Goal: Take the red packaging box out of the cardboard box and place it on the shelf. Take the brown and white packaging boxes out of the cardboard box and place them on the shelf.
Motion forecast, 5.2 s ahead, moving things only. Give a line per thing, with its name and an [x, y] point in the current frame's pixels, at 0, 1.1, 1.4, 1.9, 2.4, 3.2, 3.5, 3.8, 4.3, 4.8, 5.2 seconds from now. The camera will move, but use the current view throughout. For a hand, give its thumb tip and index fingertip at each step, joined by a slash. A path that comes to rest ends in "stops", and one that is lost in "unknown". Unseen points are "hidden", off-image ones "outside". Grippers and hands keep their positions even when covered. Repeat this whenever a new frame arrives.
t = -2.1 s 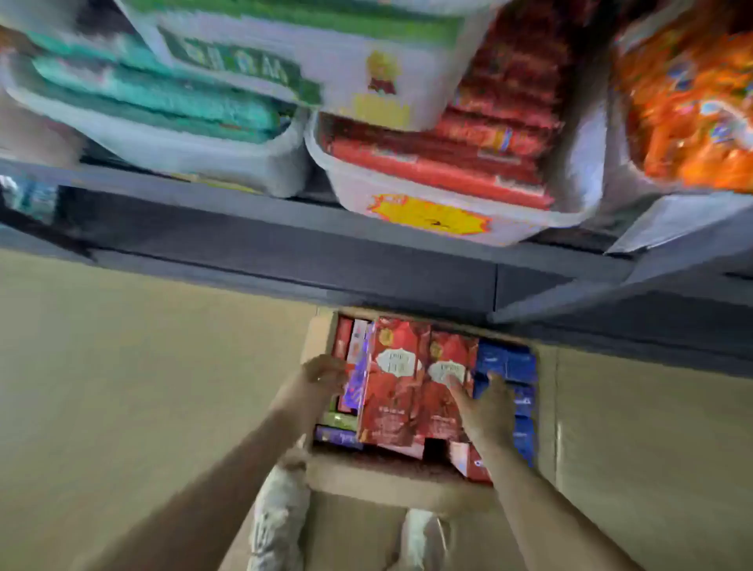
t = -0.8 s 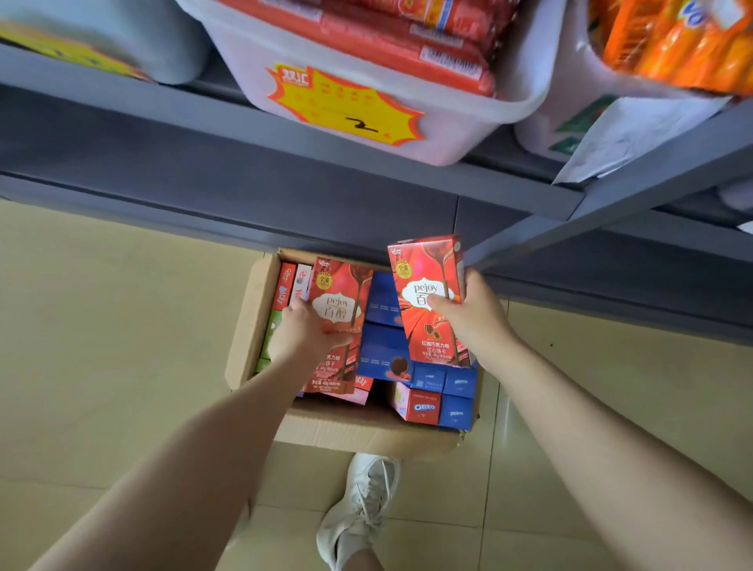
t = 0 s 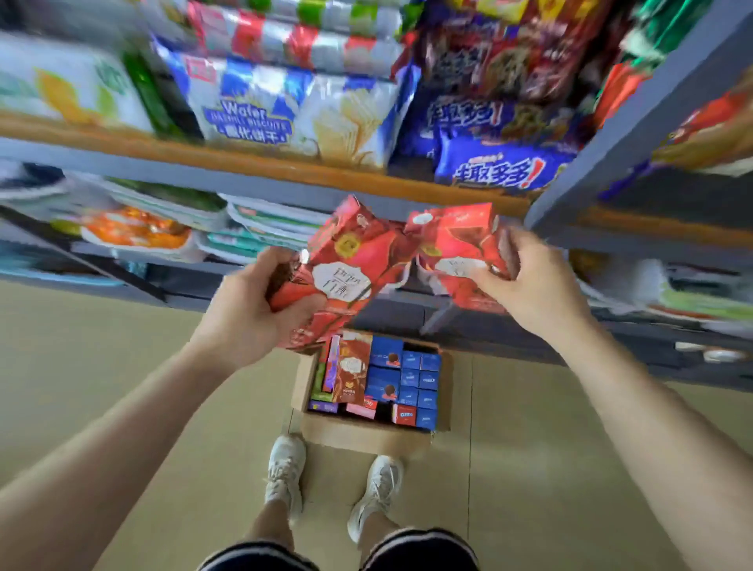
red Pejoy box: [461, 259] outside outside outside outside outside outside stops
red Pejoy box: [339, 277] hidden outside hidden outside outside outside stops
brown Pejoy box: [352, 369] [352, 369] [352, 369] [352, 369] [352, 369] [352, 369] [352, 369] [352, 369] [352, 369] [352, 369] [326, 360]
right hand: [470, 267]/[484, 243] outside outside unknown

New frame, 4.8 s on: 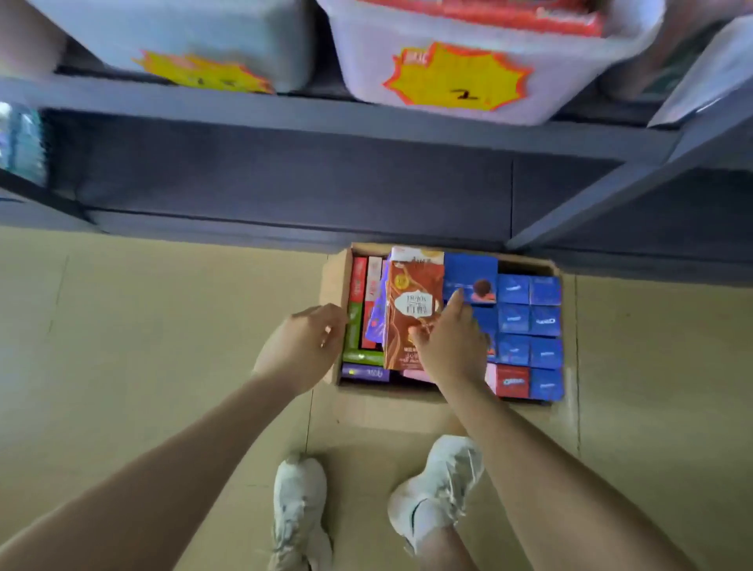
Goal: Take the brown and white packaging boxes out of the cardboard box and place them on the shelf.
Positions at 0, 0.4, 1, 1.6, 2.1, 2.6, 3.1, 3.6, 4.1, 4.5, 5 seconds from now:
brown Pejoy box: [413, 313] [410, 315] [320, 358] [300, 365] [251, 291] hidden hidden hidden hidden hidden hidden
white Pocky box: [416, 254] [416, 254] [412, 294] [395, 294] [409, 230] hidden hidden hidden hidden hidden hidden
left hand: [330, 328]/[344, 322] [348, 327]/[358, 323] [305, 313]/[312, 318] [285, 318]/[288, 319] [210, 212]/[221, 213] unknown
right hand: [411, 322]/[463, 290] [376, 330]/[437, 287] [405, 297]/[448, 279] [369, 302]/[417, 277] [405, 256]/[422, 226] unknown

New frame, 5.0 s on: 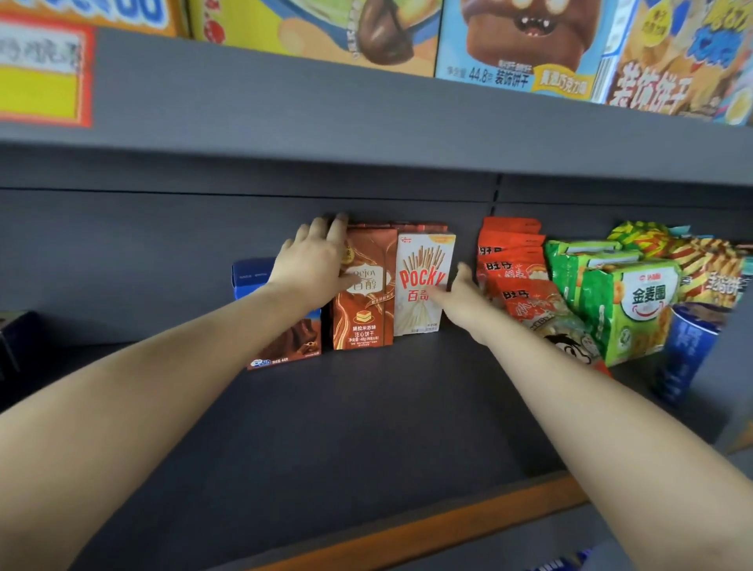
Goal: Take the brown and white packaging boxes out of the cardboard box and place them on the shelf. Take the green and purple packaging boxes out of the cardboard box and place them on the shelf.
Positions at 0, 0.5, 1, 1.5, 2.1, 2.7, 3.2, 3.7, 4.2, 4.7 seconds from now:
brown Pejoy box: [365, 288] [367, 236] stops
white Pocky box: [422, 284] [429, 269] [421, 278] stops
blue Oreo box: [277, 314] [289, 313] [298, 308] [277, 295] stops
left hand: [359, 273]/[341, 207] [284, 328]/[250, 299] [300, 320]/[266, 246] outside outside outside outside outside outside outside
right hand: [425, 283]/[452, 265] [387, 315]/[373, 246] [383, 307]/[385, 285] outside/[577, 564] outside outside outside outside outside outside

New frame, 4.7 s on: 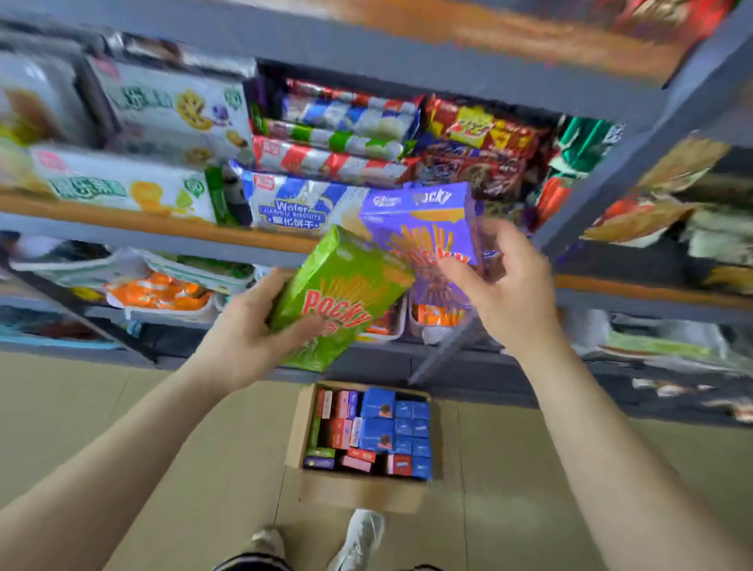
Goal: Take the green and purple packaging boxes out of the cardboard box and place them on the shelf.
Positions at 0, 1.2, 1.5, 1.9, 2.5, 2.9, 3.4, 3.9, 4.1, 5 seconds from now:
green Pocky box: [340, 301] outside outside outside outside stops
purple Pocky box: [425, 245] outside outside outside outside stops
green Pocky box: [320, 452] [320, 452] [320, 452] [320, 452] [320, 452] [320, 452] [320, 452] [320, 452] [320, 452] [308, 440]
left hand: [323, 322]/[314, 300] outside outside outside outside [442, 97]/[429, 114] [304, 409]/[309, 401] [279, 448]/[286, 447] [282, 453]/[289, 451] [300, 445]/[292, 435]
right hand: [441, 256]/[456, 226] outside outside outside outside [538, 132]/[524, 131] [363, 408]/[364, 412] [330, 447]/[333, 436] [327, 458]/[329, 445] [325, 411]/[322, 410]

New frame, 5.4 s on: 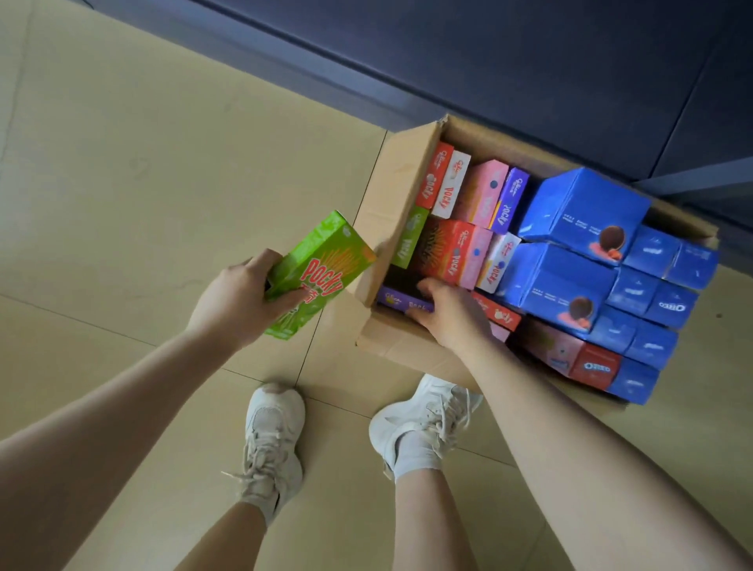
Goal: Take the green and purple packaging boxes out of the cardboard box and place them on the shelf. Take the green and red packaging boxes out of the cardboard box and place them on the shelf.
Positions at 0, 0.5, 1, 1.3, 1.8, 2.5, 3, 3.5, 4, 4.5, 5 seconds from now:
green Pocky box: [316, 274] [334, 257] hidden hidden hidden hidden hidden hidden hidden hidden hidden
purple Pocky box: [404, 303] [428, 286] hidden hidden hidden hidden hidden hidden hidden hidden hidden
left hand: [308, 287]/[282, 270] [314, 271]/[292, 246] unknown
right hand: [407, 304]/[418, 282] [438, 293]/[438, 272] unknown

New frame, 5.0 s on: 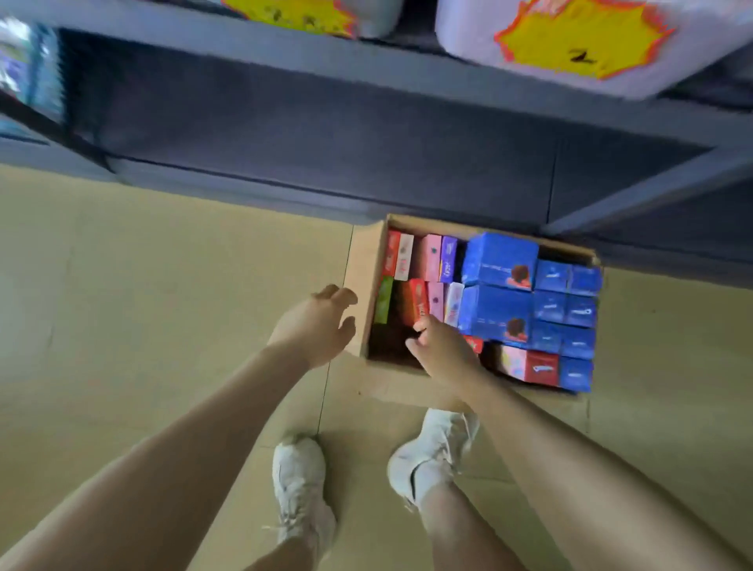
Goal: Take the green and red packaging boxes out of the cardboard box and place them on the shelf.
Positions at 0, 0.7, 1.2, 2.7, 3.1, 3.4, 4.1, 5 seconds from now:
green Pocky box: [384, 300] [392, 292] [386, 313] [338, 314] hidden hidden hidden hidden
left hand: [349, 313]/[354, 294] [335, 314]/[341, 297] [373, 321]/[364, 292] [326, 326]/[313, 308] unknown
right hand: [408, 339]/[413, 329] [394, 301]/[403, 291] [424, 284]/[418, 282] [436, 299]/[449, 276] unknown

